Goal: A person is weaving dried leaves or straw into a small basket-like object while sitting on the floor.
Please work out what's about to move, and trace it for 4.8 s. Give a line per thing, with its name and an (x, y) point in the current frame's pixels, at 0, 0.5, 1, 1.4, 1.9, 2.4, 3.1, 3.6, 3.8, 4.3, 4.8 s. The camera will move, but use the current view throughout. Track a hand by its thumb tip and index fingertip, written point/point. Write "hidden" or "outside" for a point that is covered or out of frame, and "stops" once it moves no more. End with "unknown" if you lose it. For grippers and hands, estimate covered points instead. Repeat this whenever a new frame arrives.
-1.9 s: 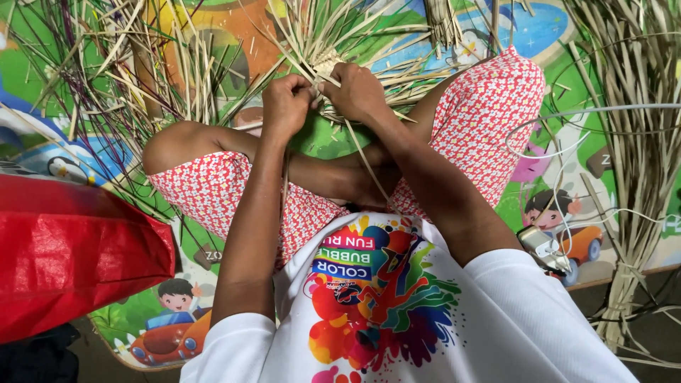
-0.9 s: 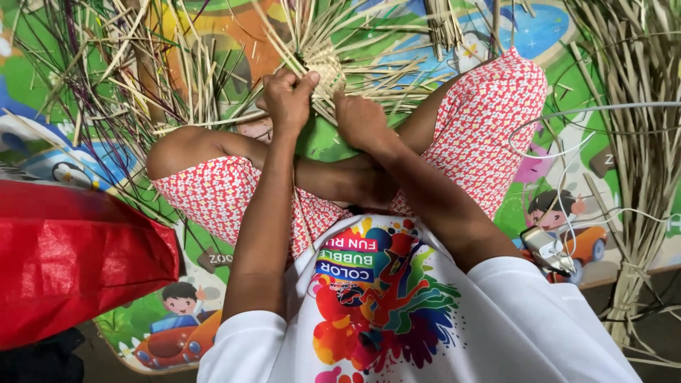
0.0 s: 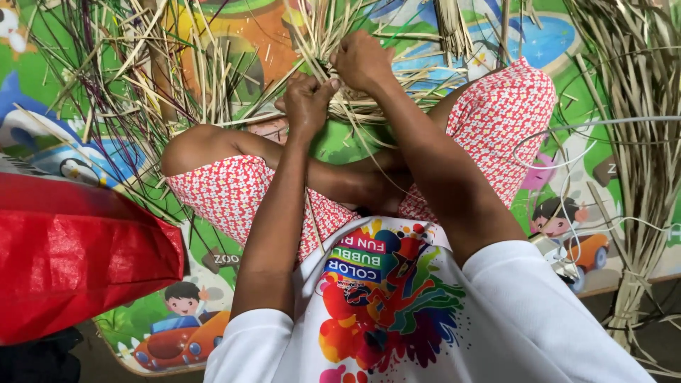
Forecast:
small woven straw basket with loose strands: (334, 77) (338, 77) (324, 82) (321, 83) (325, 82) (328, 75) (331, 74) (333, 77) (332, 74) (337, 90) (331, 81)
left hand: (336, 84)/(321, 104) (332, 77)/(325, 92) (328, 106)/(307, 104) (301, 76)/(300, 74) (312, 95)/(311, 92) (313, 92)/(316, 94) (313, 95)/(319, 94) (315, 92)/(319, 90) (317, 93)/(320, 90) (322, 94)/(317, 102) (320, 93)/(317, 101)
right hand: (335, 59)/(345, 70) (279, 187)/(268, 178) (328, 104)/(328, 53) (322, 110)/(332, 56) (324, 113)/(331, 60) (321, 109)/(328, 66) (330, 110)/(330, 108) (338, 105)/(339, 105) (331, 98)/(335, 102) (306, 50)/(316, 65) (344, 114)/(332, 110)

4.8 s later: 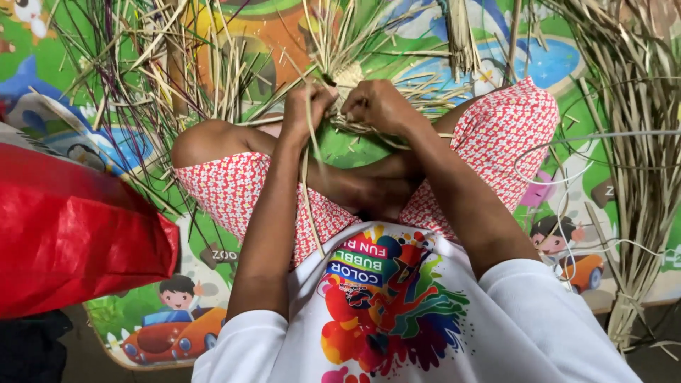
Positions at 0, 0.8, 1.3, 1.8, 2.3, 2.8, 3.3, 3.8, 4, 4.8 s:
left hand: (333, 95)/(329, 103) (333, 109)/(340, 103) (339, 91)/(338, 97) (338, 93)/(334, 105) (336, 88)/(317, 91) (337, 91)/(323, 96) (338, 88)/(323, 99) (339, 92)/(334, 101) (333, 79)/(328, 89) (323, 99)/(320, 108)
right hand: (356, 117)/(344, 112) (327, 83)/(324, 90) (350, 94)/(355, 103) (332, 154)/(335, 153) (347, 167)/(347, 168) (354, 175)/(351, 175) (336, 179)/(331, 179) (340, 107)/(354, 116) (345, 107)/(354, 116) (340, 102)/(348, 112)

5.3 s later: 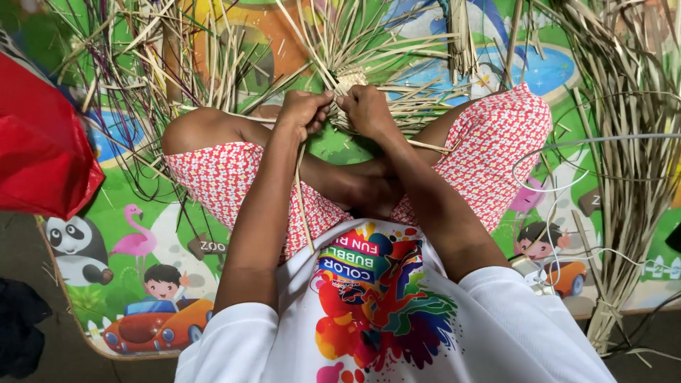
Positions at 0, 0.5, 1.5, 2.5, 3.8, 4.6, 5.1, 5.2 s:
small woven straw basket with loose strands: (349, 86) (350, 88) (352, 85) (351, 82) (354, 96) (353, 99) (358, 103) (362, 105)
left hand: (330, 96)/(325, 105) (333, 99)/(326, 95) (336, 102)/(340, 95) (310, 123)/(305, 117) (346, 99)/(341, 92) (348, 107)/(342, 101) (354, 104)/(350, 102) (354, 104)/(344, 104)
right hand: (339, 101)/(348, 110) (341, 102)/(350, 113) (340, 104)/(352, 112) (347, 98)/(353, 107) (344, 116)/(349, 117) (359, 92)/(365, 94) (350, 84)/(354, 92) (347, 79)/(349, 80)

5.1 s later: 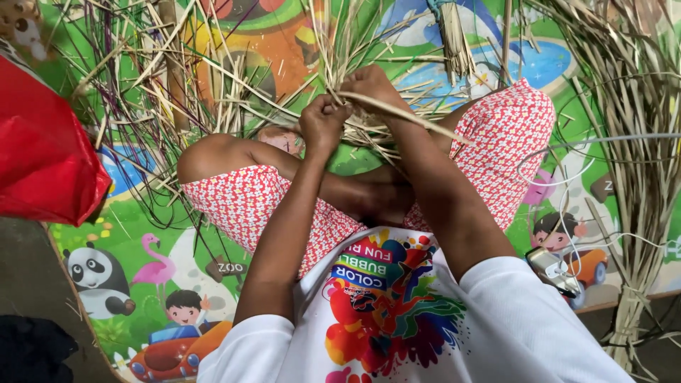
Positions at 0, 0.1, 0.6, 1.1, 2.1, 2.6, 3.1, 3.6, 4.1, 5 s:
small woven straw basket with loose strands: (350, 109) (354, 111) (351, 110) (340, 108) (335, 97) (349, 90) (350, 106) stops
left hand: (346, 111)/(341, 109) (346, 111)/(336, 112) (339, 115)/(332, 116) (325, 117)/(320, 109) (315, 107)/(318, 108) (335, 86)/(331, 90) (335, 103)/(333, 100) (336, 101)/(337, 100) (338, 103)/(338, 103) (335, 104)/(336, 107)
right hand: (340, 91)/(344, 99) (335, 87)/(337, 88) (318, 193)/(318, 193) (342, 116)/(347, 108) (359, 155)/(359, 150) (340, 132)/(364, 83) (373, 138)/(376, 107) (364, 141)/(374, 122) stops

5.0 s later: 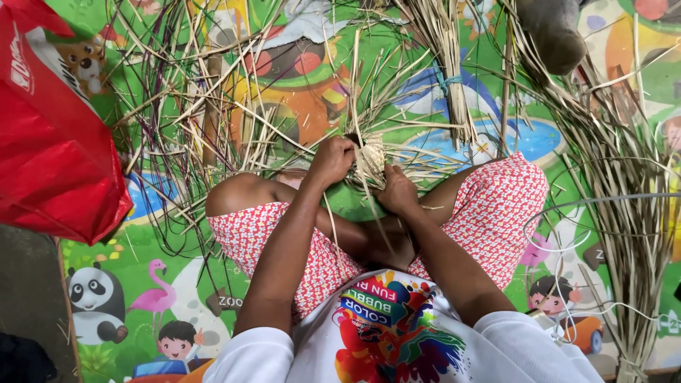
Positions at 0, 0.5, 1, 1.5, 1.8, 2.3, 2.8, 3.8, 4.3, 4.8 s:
small woven straw basket with loose strands: (369, 159) (369, 158) (369, 158) (367, 154) (367, 150) stops
right hand: (373, 191)/(385, 173) (372, 192)/(385, 175) (374, 192)/(385, 173) (370, 198)/(386, 167) (392, 163)/(397, 151) (362, 141)/(361, 138) (358, 157)/(359, 155) (362, 132)/(362, 141) (360, 144)/(363, 141) (370, 173)/(363, 169)

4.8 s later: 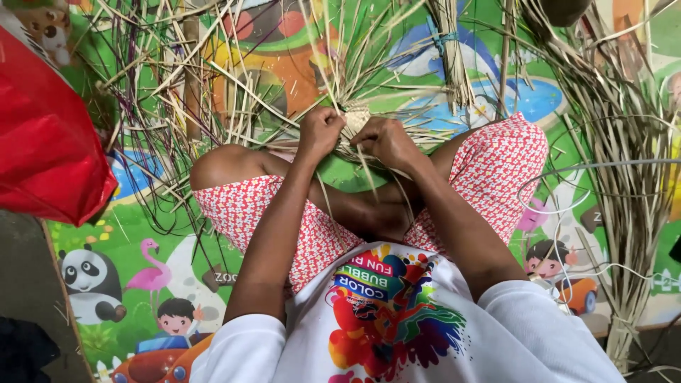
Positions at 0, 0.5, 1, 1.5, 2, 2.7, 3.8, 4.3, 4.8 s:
left hand: (343, 123)/(340, 126) (342, 118)/(339, 123) (349, 121)/(341, 129) (351, 120)/(336, 132) (340, 112)/(343, 116) (319, 132)/(323, 130) (332, 121)/(327, 122) (332, 126)/(328, 123) (335, 128)/(337, 122)
right hand: (362, 148)/(354, 145) (359, 123)/(361, 132) (361, 68)/(348, 74) (358, 135)/(364, 142) (349, 125)/(351, 136) (343, 130)/(346, 138) (339, 125)/(341, 133) (338, 130)/(342, 137) (341, 126)/(346, 136)

